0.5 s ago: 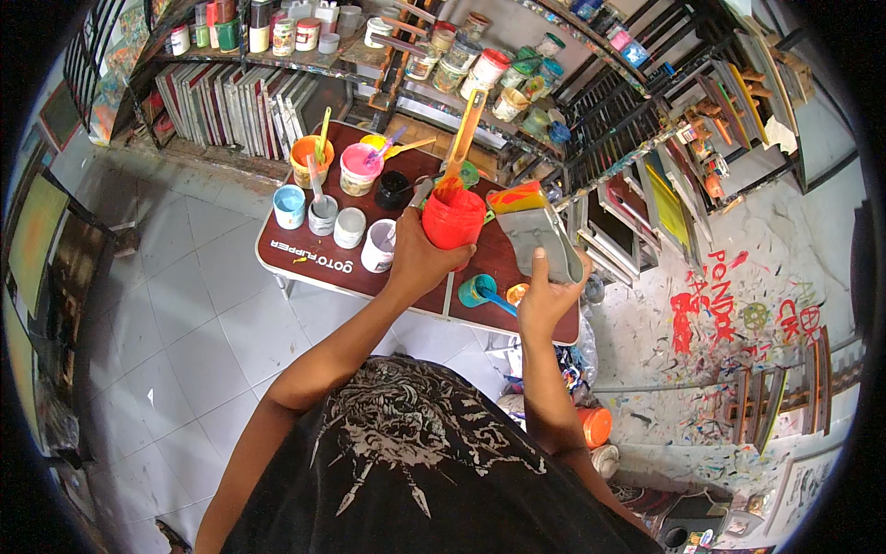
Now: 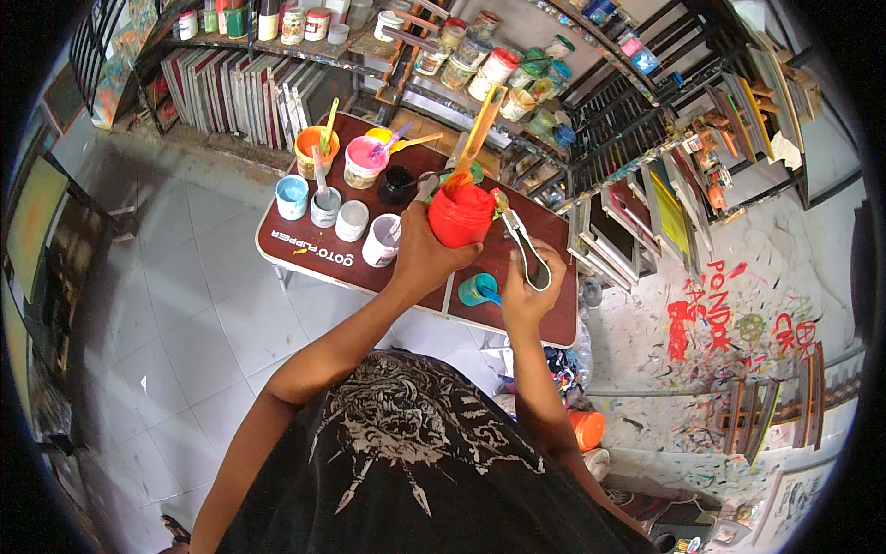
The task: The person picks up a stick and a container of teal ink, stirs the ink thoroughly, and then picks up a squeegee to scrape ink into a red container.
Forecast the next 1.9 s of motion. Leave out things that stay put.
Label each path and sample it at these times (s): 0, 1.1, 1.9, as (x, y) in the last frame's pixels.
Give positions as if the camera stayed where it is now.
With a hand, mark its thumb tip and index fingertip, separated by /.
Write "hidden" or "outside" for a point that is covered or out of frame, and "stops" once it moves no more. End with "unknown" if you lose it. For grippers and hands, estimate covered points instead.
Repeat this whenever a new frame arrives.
red ink container: (461, 216) (460, 221) (417, 285)
metal squeegee with yellow blade: (522, 241) (553, 234) (592, 374)
orange-yellow stirring stick: (475, 138) (481, 145) (413, 265)
left hand: (475, 247)/(436, 212) (470, 252)/(434, 218) (425, 302)/(414, 275)
right hand: (515, 254)/(536, 251) (554, 272)/(545, 261) (595, 382)/(593, 371)

